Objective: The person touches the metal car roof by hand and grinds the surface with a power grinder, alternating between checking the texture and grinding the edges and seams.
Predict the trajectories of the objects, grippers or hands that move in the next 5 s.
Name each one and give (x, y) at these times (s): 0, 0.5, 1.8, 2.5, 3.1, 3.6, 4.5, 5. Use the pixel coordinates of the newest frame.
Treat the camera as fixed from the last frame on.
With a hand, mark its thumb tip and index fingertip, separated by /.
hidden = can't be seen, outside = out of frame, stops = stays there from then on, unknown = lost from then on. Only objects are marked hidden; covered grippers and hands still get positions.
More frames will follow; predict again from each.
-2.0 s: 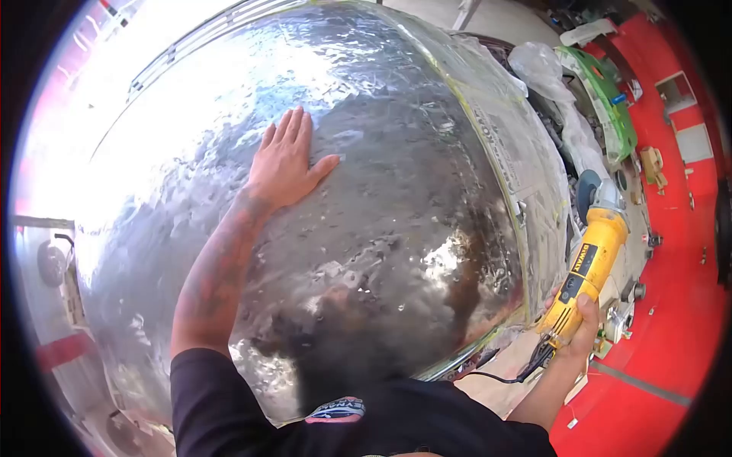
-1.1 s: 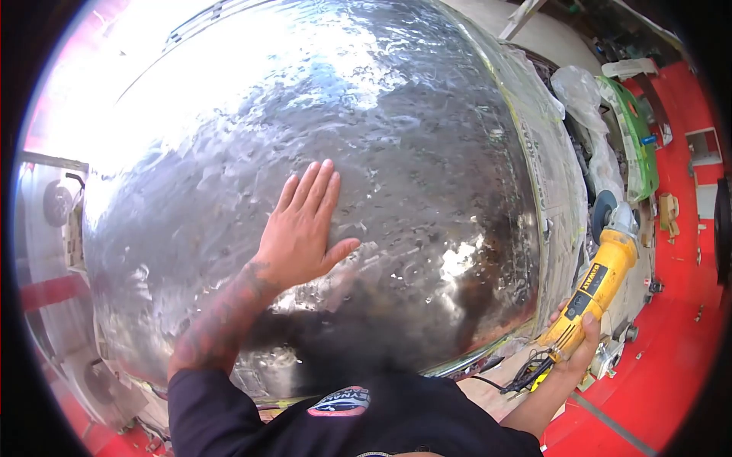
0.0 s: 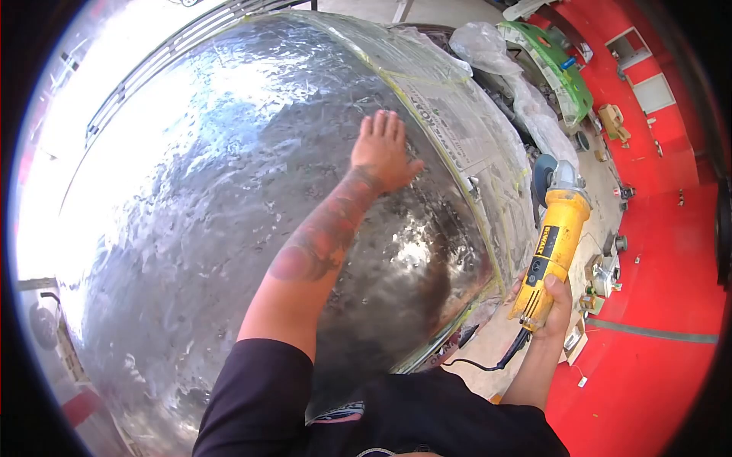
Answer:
yellow DeWalt angle grinder: (556, 241) (559, 240) (574, 249) (638, 336) hidden hidden hidden hidden
left hand: (420, 161)/(398, 119) (377, 148)/(352, 105) (253, 360)/(204, 330) (271, 405)/(220, 391) (262, 404)/(215, 384) (176, 435)/(150, 424) (168, 447)/(148, 437) unknown
right hand: (551, 276)/(539, 260) (551, 277)/(541, 260) (574, 280)/(549, 269) (616, 336)/(614, 318) (609, 415)/(615, 395) outside outside outside

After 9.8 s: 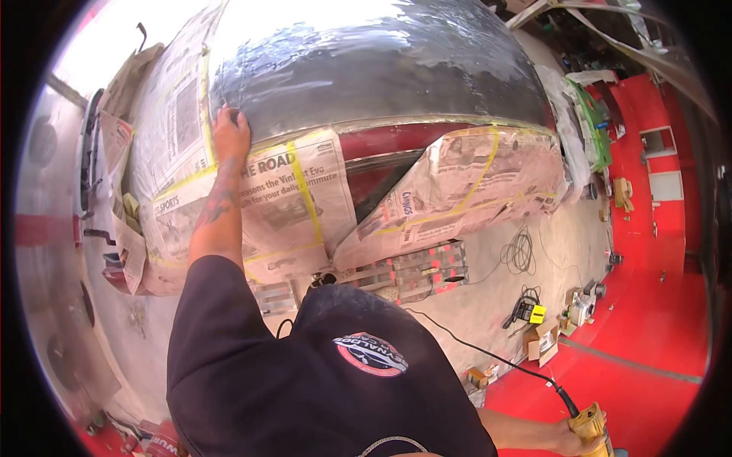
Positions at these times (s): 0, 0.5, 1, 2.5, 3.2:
yellow DeWalt angle grinder: (592, 435) outside outside hidden (480, 102)
left hand: (241, 114)/(236, 111) (242, 113)/(234, 111) (240, 112)/(232, 110) (267, 128)/(238, 110) (259, 131)/(237, 116)
right hand: (602, 441)/(605, 435) (597, 447)/(599, 438) (593, 450)/(594, 442) (608, 427)/(611, 421) (455, 159)/(467, 130)

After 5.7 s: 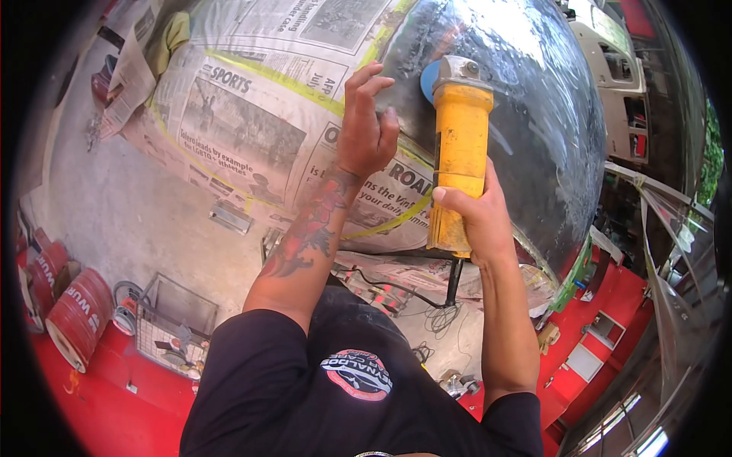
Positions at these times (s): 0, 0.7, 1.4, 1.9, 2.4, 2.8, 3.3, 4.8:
yellow DeWalt angle grinder: (461, 143) (458, 138) (516, 195) (550, 375) outside outside outside (513, 456)
right hand: (440, 193)/(457, 153) (437, 185)/(458, 145) (483, 243)/(498, 209) (531, 390)/(527, 372) outside outside outside outside/(497, 443)

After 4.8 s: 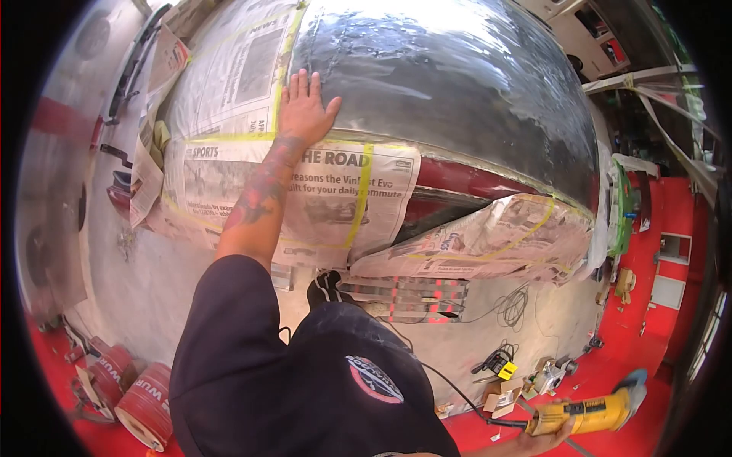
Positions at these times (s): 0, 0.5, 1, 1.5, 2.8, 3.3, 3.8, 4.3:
yellow DeWalt angle grinder: (594, 414) (543, 192) (352, 91) (342, 93) (335, 91) (331, 91) stops
left hand: (337, 99)/(313, 72) (334, 103)/(309, 77) (298, 118)/(280, 89) stops
right hand: (574, 422)/(570, 403) (512, 244)/(521, 214) (344, 129)/(358, 105) (334, 127)/(349, 102) (326, 126)/(343, 97) (322, 124)/(338, 98) stops

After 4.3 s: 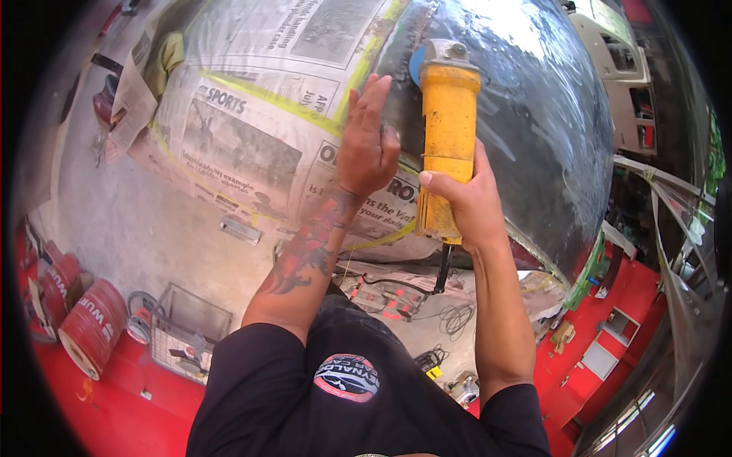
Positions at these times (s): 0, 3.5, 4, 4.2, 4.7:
right hand: (425, 176)/(451, 132) (432, 176)/(457, 129) (433, 188)/(457, 138) (431, 190)/(455, 138) (429, 197)/(452, 142)

